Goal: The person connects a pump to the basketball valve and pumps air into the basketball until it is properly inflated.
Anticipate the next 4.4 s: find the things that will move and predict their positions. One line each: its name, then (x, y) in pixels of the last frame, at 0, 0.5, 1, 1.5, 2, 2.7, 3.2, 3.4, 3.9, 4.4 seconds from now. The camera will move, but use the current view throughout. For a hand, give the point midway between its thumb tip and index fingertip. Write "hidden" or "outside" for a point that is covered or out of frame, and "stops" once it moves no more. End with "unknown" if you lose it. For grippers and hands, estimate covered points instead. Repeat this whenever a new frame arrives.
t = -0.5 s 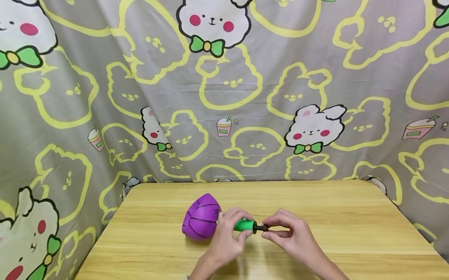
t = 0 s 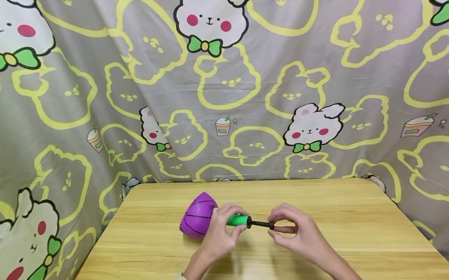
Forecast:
left hand: (248, 223) (238, 216) (246, 221) (252, 227) (253, 228) (241, 220) (240, 219) (244, 221) (251, 228) (250, 227)
right hand: (271, 230) (284, 224) (279, 228) (266, 231) (263, 234) (281, 229) (283, 224) (279, 226) (265, 231) (263, 232)

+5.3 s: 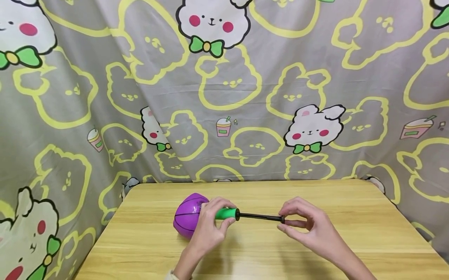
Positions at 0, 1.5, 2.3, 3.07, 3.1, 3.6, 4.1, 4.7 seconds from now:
purple mini basketball: (190, 215) (201, 219) (192, 217) (196, 217) (196, 217) (200, 219) (202, 219) (193, 217)
green and black hand pump: (236, 214) (248, 225) (237, 216) (243, 219) (243, 220) (247, 225) (250, 226) (239, 217)
left hand: (236, 216) (253, 229) (239, 218) (245, 221) (246, 222) (253, 229) (254, 230) (240, 219)
right hand: (282, 223) (264, 232) (281, 225) (282, 226) (281, 226) (268, 231) (268, 234) (284, 225)

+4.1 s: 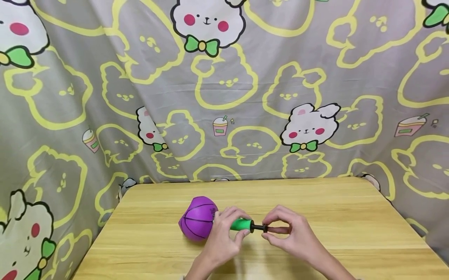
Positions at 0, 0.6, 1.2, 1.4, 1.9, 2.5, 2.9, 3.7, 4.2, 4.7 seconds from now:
purple mini basketball: (199, 219) (190, 217) (190, 217) (192, 218) (197, 219) (199, 219) (193, 218) (189, 217) (193, 219) (197, 219)
green and black hand pump: (246, 226) (235, 216) (236, 216) (239, 219) (244, 224) (246, 225) (240, 220) (235, 216) (241, 221) (246, 226)
left hand: (250, 229) (237, 218) (238, 219) (241, 221) (249, 227) (251, 230) (244, 223) (237, 218) (245, 223) (252, 230)
right hand: (264, 233) (280, 224) (281, 224) (278, 225) (266, 230) (263, 234) (272, 229) (282, 222) (271, 226) (263, 232)

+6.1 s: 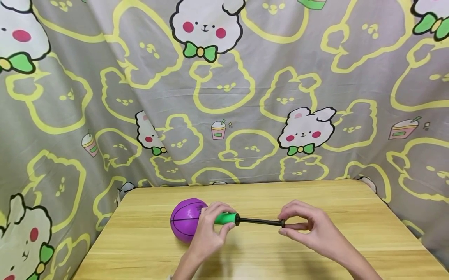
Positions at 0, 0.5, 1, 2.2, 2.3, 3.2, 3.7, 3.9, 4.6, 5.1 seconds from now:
green and black hand pump: (235, 219) (237, 220) (239, 224) (242, 226) (240, 225) (233, 219) (239, 224) (241, 227) (245, 230) (242, 227)
left hand: (236, 221) (238, 221) (242, 228) (247, 230) (244, 228) (234, 220) (242, 228) (245, 230) (250, 235) (246, 230)
right hand: (282, 228) (280, 225) (266, 232) (262, 235) (263, 234) (277, 226) (270, 231) (266, 234) (259, 237) (263, 235)

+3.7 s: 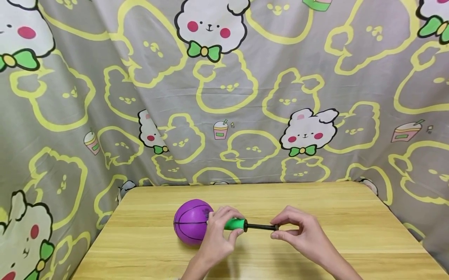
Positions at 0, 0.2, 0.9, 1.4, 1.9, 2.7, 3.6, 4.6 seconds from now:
left hand: (244, 228) (247, 231) (252, 236) (248, 231) (237, 221) (242, 226) (251, 235) (236, 221)
right hand: (272, 232) (269, 235) (261, 238) (265, 236) (281, 228) (274, 230) (260, 237) (282, 226)

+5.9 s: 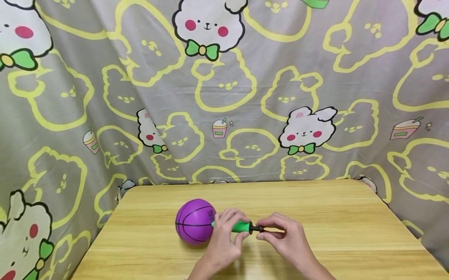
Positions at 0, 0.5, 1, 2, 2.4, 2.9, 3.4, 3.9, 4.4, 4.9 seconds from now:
green and black hand pump: (245, 227) (243, 222) (236, 214) (242, 224) (246, 227) (242, 223) (235, 216) (235, 215) (239, 220) (243, 225)
left hand: (250, 232) (246, 225) (237, 217) (247, 228) (252, 232) (246, 227) (237, 219) (237, 218) (241, 223) (248, 230)
right hand: (258, 232) (265, 228) (281, 222) (264, 230) (260, 234) (268, 232) (280, 225) (285, 221) (275, 225) (263, 231)

